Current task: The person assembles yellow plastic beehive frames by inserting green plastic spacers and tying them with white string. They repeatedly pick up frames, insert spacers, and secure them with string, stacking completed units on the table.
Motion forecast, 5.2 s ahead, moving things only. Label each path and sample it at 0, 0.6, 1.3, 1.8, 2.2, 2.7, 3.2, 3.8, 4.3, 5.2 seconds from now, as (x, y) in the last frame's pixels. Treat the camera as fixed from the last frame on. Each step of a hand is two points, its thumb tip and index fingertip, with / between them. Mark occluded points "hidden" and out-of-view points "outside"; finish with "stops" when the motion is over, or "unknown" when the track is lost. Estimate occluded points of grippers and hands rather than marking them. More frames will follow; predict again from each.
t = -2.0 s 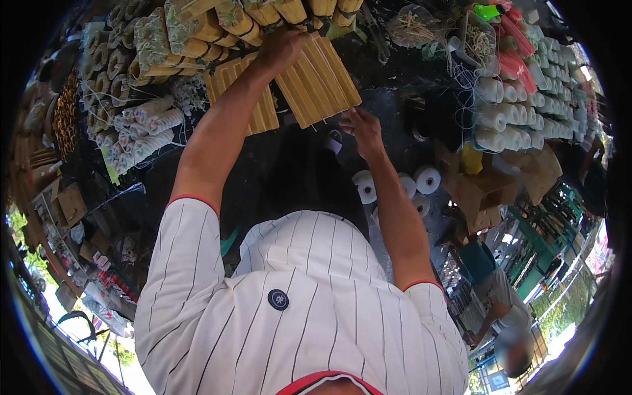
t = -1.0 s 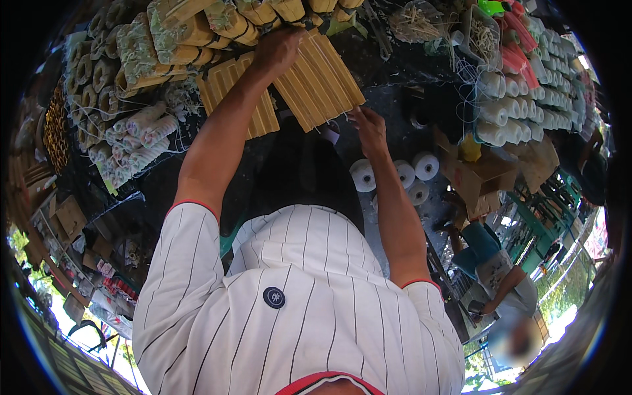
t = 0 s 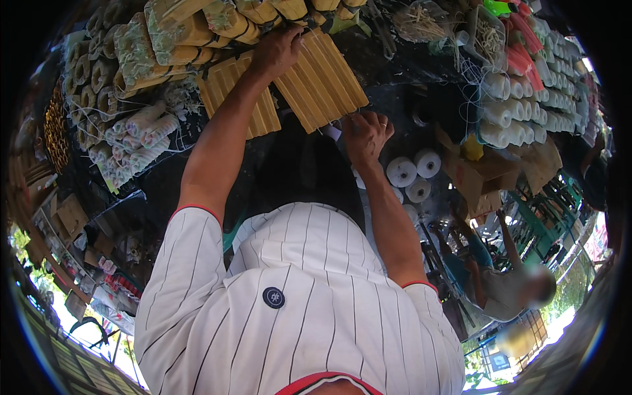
yellow grooved mold panel without strings: (238, 97) (238, 97) (238, 97) (238, 97) (242, 96) (243, 103) (206, 145) (172, 154) (218, 166) (188, 152)
small metal knife: (385, 39) (385, 39) (385, 39) (385, 39) (385, 39) hidden hidden hidden (374, 13) (333, 143)
left hand: (304, 37)/(303, 27) (300, 37)/(300, 29) (295, 41)/(308, 27) (265, 74)/(267, 64) (245, 89)/(237, 80) (231, 138)/(230, 136) (196, 173)/(202, 155) (176, 195)/(170, 172) (191, 200)/(202, 175) (170, 190)/(180, 158)
right hand: (348, 119)/(352, 115) (350, 119)/(353, 112) (347, 121)/(353, 114) (350, 129)/(360, 118) (321, 136)/(324, 124) (277, 125)/(281, 128) (252, 168)/(241, 152) (241, 180)/(249, 175) (376, 31)/(379, 31) (330, 166)/(319, 142)

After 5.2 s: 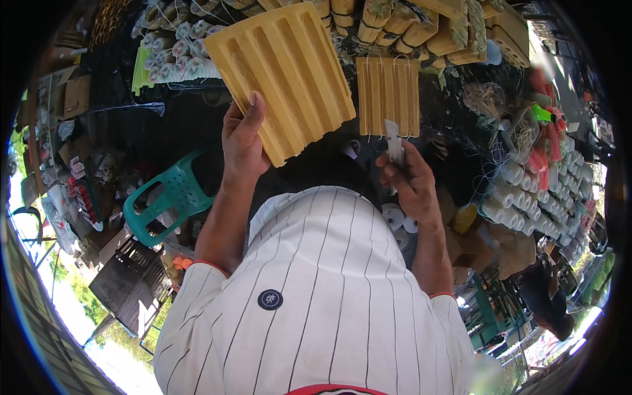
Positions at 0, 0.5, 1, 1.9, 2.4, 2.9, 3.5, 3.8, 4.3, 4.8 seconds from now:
yellow grooved mold panel without strings: (283, 79) (269, 81) (273, 78) (275, 78) (269, 78) (266, 75) (266, 73) (265, 71) (257, 67) (257, 70)
small metal knife: (395, 148) (329, 136) (327, 135) (321, 124) (316, 125) (314, 123) (315, 126) (316, 127) (329, 181) (358, 107)
left hand: (253, 95)/(269, 79) (257, 95)/(260, 75) (260, 91)/(261, 71) (257, 92)/(263, 72) (255, 92)/(257, 72) (247, 90)/(252, 70) (242, 92)/(246, 69) (239, 98)/(245, 71) (234, 103)/(238, 72) (212, 104)/(223, 66)
right hand: (387, 163)/(386, 141) (322, 142)/(346, 152) (320, 141)/(342, 156) (316, 130)/(341, 145) (307, 131)/(327, 153) (306, 131)/(330, 148) (312, 134)/(333, 144) (314, 136)/(333, 145) (311, 170)/(320, 150) (354, 107)/(369, 121)

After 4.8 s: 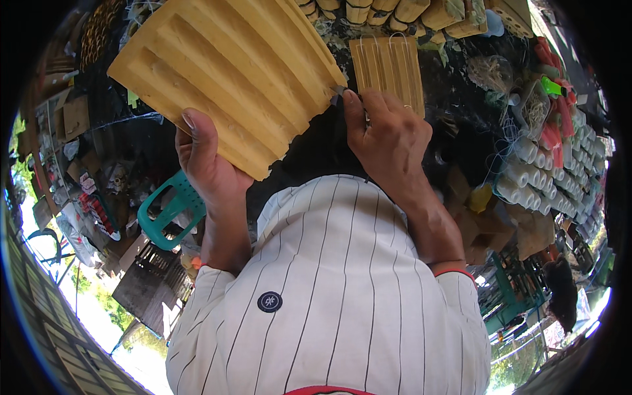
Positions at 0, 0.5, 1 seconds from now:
small metal knife: (348, 97) (339, 87) (348, 90)

